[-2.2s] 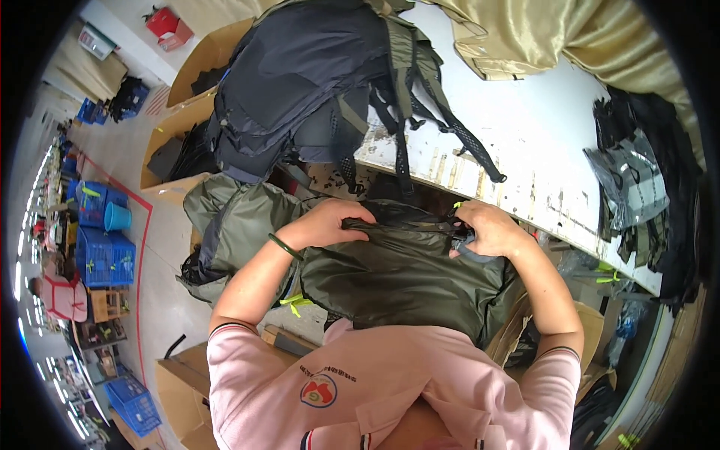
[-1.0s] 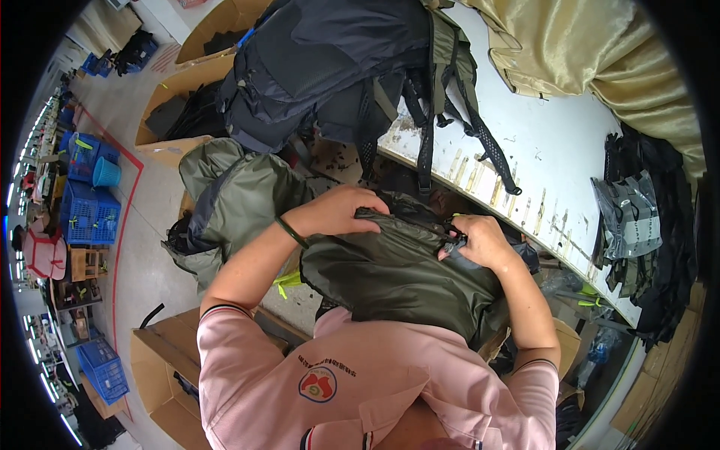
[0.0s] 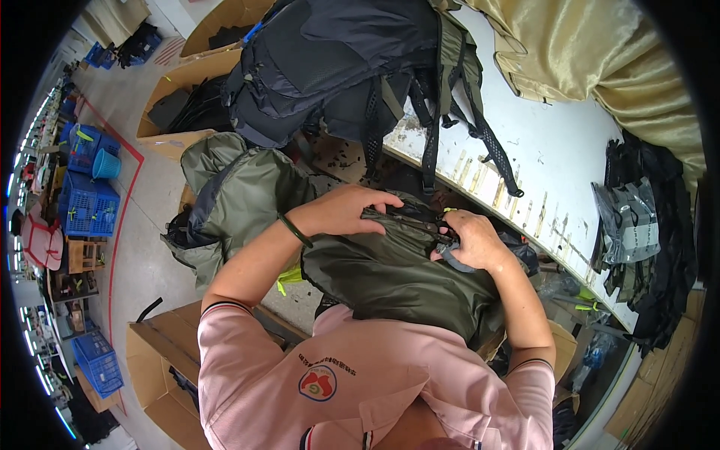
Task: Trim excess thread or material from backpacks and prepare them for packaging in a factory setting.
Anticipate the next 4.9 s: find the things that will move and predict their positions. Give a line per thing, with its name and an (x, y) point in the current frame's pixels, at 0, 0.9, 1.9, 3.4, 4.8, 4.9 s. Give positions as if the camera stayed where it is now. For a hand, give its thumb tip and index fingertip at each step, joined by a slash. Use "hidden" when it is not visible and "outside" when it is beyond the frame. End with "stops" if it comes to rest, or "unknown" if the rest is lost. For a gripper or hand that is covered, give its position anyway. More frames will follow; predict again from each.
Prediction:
olive green inside-out backpack: (396, 271) (392, 261) (396, 268) (484, 61) (445, 277) (454, 282)
scissors with grey wrapped handles: (439, 232) (461, 242) (433, 203) hidden (485, 357) (507, 348)
left hand: (380, 234)/(399, 205) (356, 205)/(360, 182) (380, 224)/(390, 201) (442, 266)/(443, 240) (513, 272)/(520, 264) (512, 274)/(519, 270)
right hand: (434, 256)/(454, 233) (446, 257)/(459, 252) (459, 216)/(459, 198) (599, 34)/(592, 26) (477, 350)/(483, 353) (495, 346)/(509, 347)

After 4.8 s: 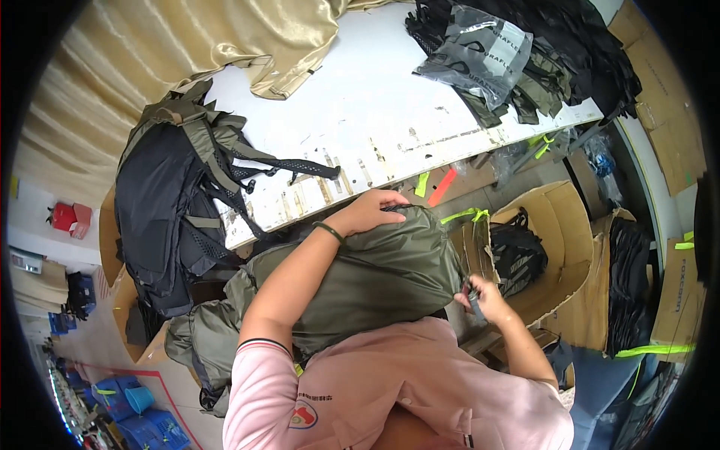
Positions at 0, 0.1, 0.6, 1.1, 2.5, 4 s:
olive green inside-out backpack: (360, 281) (359, 283) (358, 288) (357, 291) (346, 299) (348, 287)
scissors with grey wrapped handles: (472, 297) (479, 273) (445, 220) (451, 228) (436, 231) (449, 198)
left hand: (403, 223)/(408, 208) (401, 226)/(408, 215) (403, 242)/(411, 228) (405, 244)/(414, 230) (410, 256)/(409, 227) (357, 244)/(355, 235)
right hand: (458, 299)/(468, 294) (465, 283)/(481, 270) (468, 229)/(466, 209) (458, 243)/(473, 221) (423, 246)/(425, 230) (446, 213)/(452, 197)

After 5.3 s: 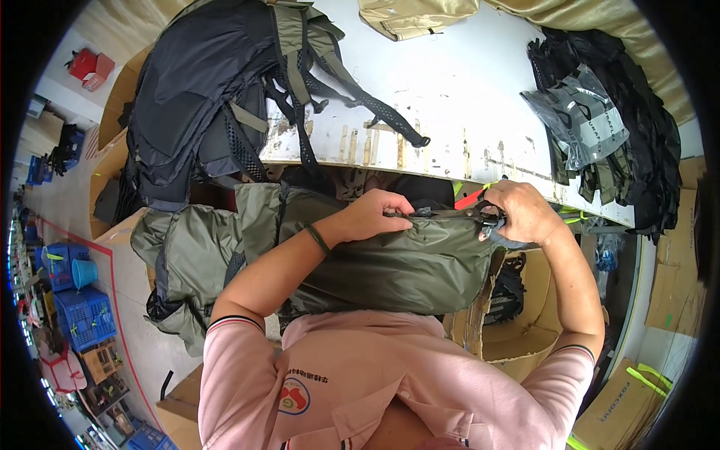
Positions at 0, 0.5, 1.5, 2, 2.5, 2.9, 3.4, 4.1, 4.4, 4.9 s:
olive green inside-out backpack: (371, 264) (370, 264) (366, 264) (358, 247) (359, 243) (350, 251) (345, 262) (328, 270) (324, 271) (323, 273)
scissors with grey wrapped handles: (481, 217) (471, 218) (460, 215) (490, 198) (454, 184) (462, 185) (458, 187) (375, 201) (328, 202) (319, 206)
left hand: (407, 228)/(410, 220) (410, 229)/(414, 220) (414, 226)/(418, 220) (286, 198)/(281, 185) (295, 195)/(286, 184) (284, 208)/(278, 201) (279, 232)/(283, 225) stops
right hand: (487, 237)/(494, 211) (480, 235)/(488, 211) (480, 227)/(483, 212) (492, 210)/(496, 196) (468, 199)/(460, 186) (473, 202)/(463, 189) (472, 200)/(460, 187) (381, 220)/(391, 187) (341, 221)/(345, 185) (334, 221)/(338, 188)

